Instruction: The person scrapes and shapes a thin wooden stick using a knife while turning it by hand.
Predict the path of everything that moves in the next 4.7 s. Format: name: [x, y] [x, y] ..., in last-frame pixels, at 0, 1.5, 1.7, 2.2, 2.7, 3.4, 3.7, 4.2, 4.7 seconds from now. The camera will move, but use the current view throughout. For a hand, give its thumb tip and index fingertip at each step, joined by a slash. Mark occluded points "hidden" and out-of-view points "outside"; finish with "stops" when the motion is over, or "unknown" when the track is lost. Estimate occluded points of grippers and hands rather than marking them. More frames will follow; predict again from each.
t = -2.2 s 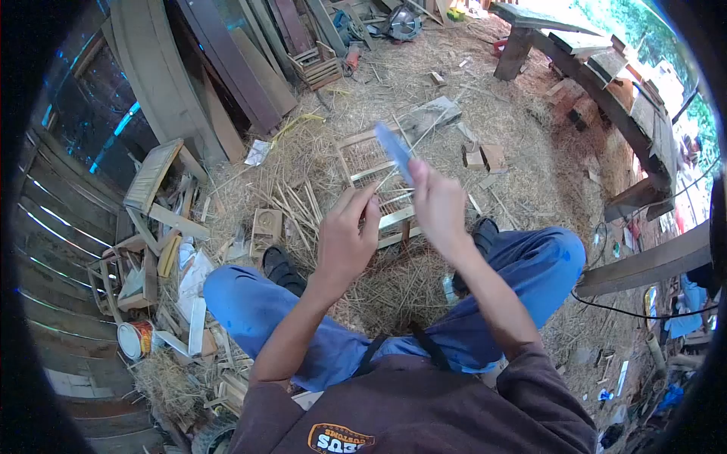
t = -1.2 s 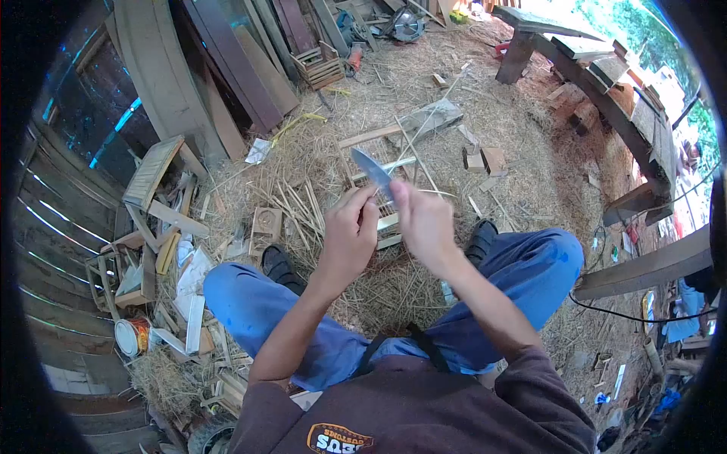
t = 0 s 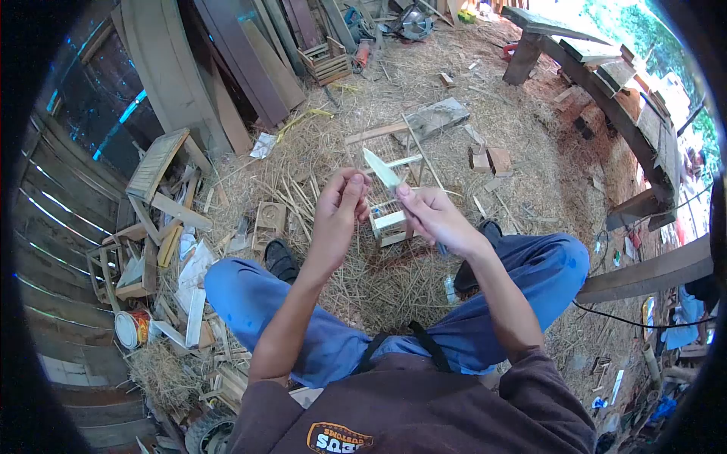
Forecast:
knife with a dark handle: [398, 190] [473, 165] [442, 182] [410, 182] [386, 198] [442, 147] [469, 143] [384, 203] [461, 138]
thin wooden stick: [398, 195] [428, 164] [412, 177] [390, 229] [389, 176] [412, 182] [390, 173] [390, 174] [425, 195]
left hand: [359, 178]/[369, 180] [351, 181]/[343, 154] [386, 198]/[388, 178] [372, 180]/[377, 182] [383, 204]/[388, 199] [398, 221]/[404, 220] [376, 214]/[384, 213] [379, 201]/[385, 193] [403, 234]/[411, 226]
right hand: [401, 190]/[418, 226] [456, 165]/[458, 162] [421, 180]/[418, 184] [402, 181]/[389, 195] [388, 210]/[387, 178] [448, 157]/[451, 135] [474, 150]/[474, 133] [389, 215]/[393, 186] [468, 147]/[470, 138]

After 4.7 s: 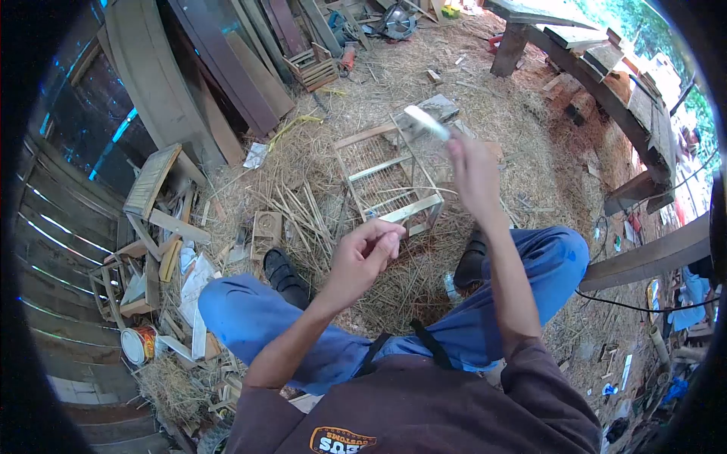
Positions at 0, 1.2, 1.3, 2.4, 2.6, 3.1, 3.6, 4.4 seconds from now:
knife with a dark handle: [444, 135] [375, 203] [386, 185] [384, 202] [379, 209] [382, 210] [453, 127] [379, 204]
thin wooden stick: [411, 195] [379, 176] [379, 175] [387, 181] [387, 182] [389, 183] [407, 190] [384, 176]
left hand: [391, 236]/[399, 227] [364, 209]/[369, 189] [366, 214]/[374, 194] [373, 220]/[381, 208] [369, 217]/[376, 195] [369, 217]/[376, 197] [376, 226]/[386, 204] [370, 211]/[373, 186]
right hand: [452, 144]/[454, 134] [379, 216]/[385, 184] [401, 185]/[406, 163] [384, 221]/[393, 194] [378, 226]/[385, 198] [381, 228]/[393, 197] [461, 135]/[467, 130] [379, 219]/[388, 189]

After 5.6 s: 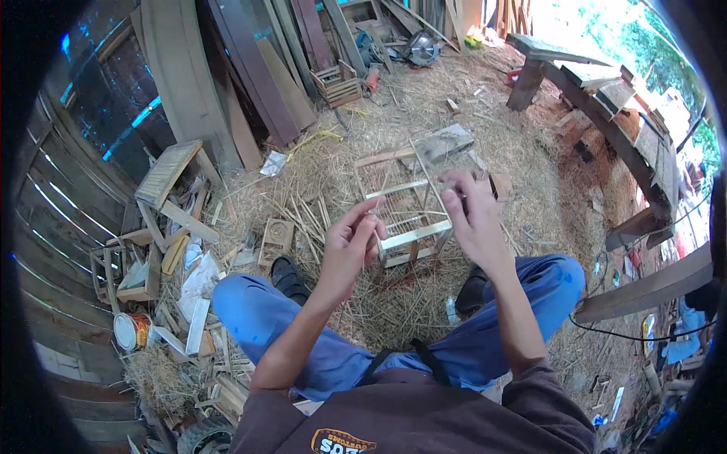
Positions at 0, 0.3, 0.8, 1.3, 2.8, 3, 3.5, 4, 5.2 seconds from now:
knife with a dark handle: [457, 185] [434, 155] [432, 150] [414, 174] [417, 178] [412, 187] [416, 185] [418, 172] [409, 190]
thin wooden stick: [411, 187] [410, 173] [413, 181] [412, 187] [413, 182] [413, 185] [408, 185] [409, 178] [414, 180]
left hand: [373, 218]/[383, 200] [381, 213]/[393, 193] [399, 221]/[413, 214] [403, 218]/[414, 213] [404, 217]/[413, 226] [408, 223]/[417, 230] [401, 216]/[411, 226] [399, 213]/[408, 220] [403, 217]/[411, 226]
right hand: [446, 191]/[449, 179] [436, 162]/[436, 148] [438, 159]/[440, 158] [424, 175]/[429, 171] [428, 184]/[435, 178] [429, 190]/[433, 183] [431, 194]/[432, 185] [426, 180]/[435, 175] [417, 194]/[428, 186]

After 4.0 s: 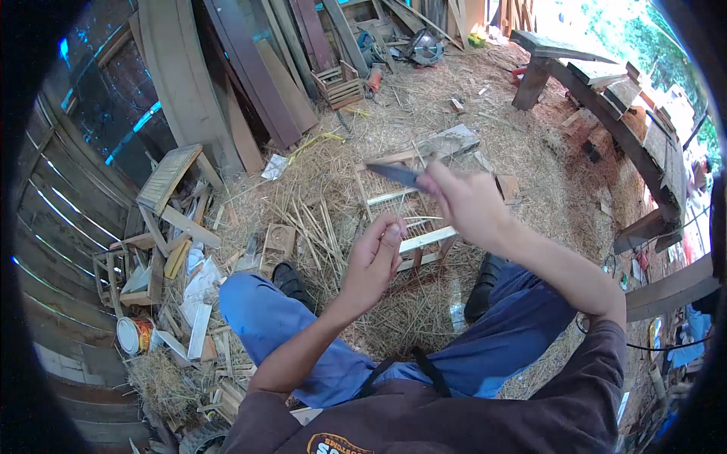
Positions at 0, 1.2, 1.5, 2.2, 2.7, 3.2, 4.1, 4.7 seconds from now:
knife with a dark handle: [417, 180] [408, 200] [412, 184] [415, 178] [414, 181] [407, 184] [407, 183] [403, 205]
right hand: [426, 189]/[435, 183] [416, 204]/[428, 195] [420, 190]/[430, 184] [422, 183]/[431, 178] [419, 184]/[431, 183] [423, 192]/[420, 182] [413, 192]/[424, 185] [406, 215]/[420, 207]

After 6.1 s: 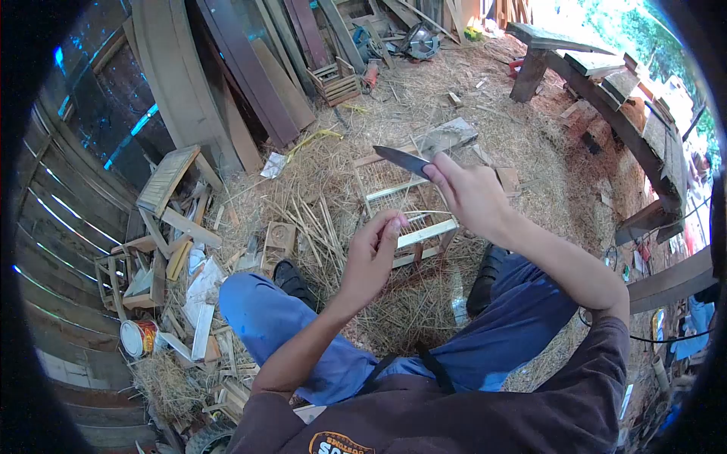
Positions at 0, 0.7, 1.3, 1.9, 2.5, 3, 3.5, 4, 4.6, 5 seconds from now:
knife with a dark handle: [424, 169] [424, 158] [403, 197] [431, 146] [400, 192] [435, 140] [408, 185] [421, 158] [413, 192] [428, 161]
thin wooden stick: [408, 186] [424, 155] [422, 158] [412, 160] [415, 165] [420, 164] [424, 161] [418, 160] [426, 161] [427, 164]
left hand: [396, 222]/[404, 228] [398, 223]/[406, 223] [395, 220]/[403, 217] [393, 217]/[403, 213] [393, 217]/[404, 215] [397, 223]/[406, 221] [399, 222]/[408, 221] [397, 218]/[406, 216] [399, 221]/[410, 219] [404, 230]/[412, 223]
right hand: [432, 172]/[442, 173] [430, 165]/[438, 159] [419, 193]/[423, 186] [439, 150]/[449, 146] [414, 195]/[421, 187] [440, 157]/[449, 154] [418, 185]/[432, 182] [426, 164]/[440, 161] [423, 191]/[433, 187] [441, 164]/[452, 162]

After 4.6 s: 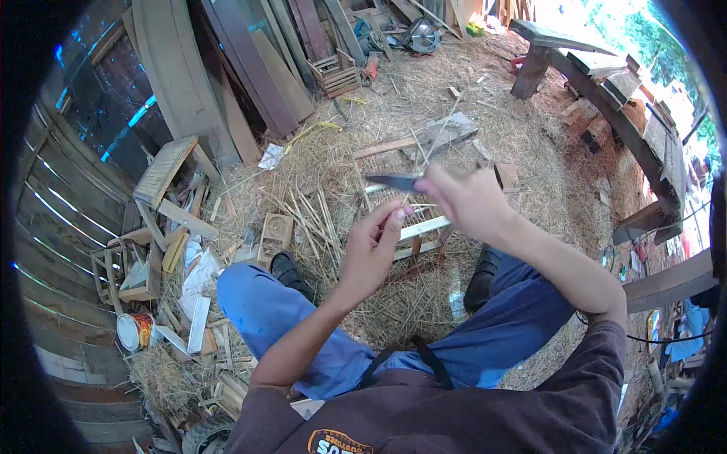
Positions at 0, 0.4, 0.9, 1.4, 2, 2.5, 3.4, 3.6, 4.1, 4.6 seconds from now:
knife with a dark handle: [416, 184] [432, 154] [450, 132] [431, 156] [454, 128] [450, 137] [421, 166] [446, 141] [414, 179] [429, 154]
left hand: [401, 214]/[412, 211] [405, 222]/[414, 216] [397, 212]/[402, 200] [401, 216]/[408, 203] [401, 214]/[413, 206] [405, 217]/[416, 212] [399, 211]/[409, 207] stops
right hand: [426, 183]/[436, 180] [444, 156]/[456, 155] [456, 138]/[462, 138] [437, 163]/[444, 159] [457, 142]/[463, 139] [455, 143]/[464, 146] [437, 166]/[445, 163] [453, 143]/[460, 141] [429, 178]/[439, 174] [435, 156]/[451, 153]

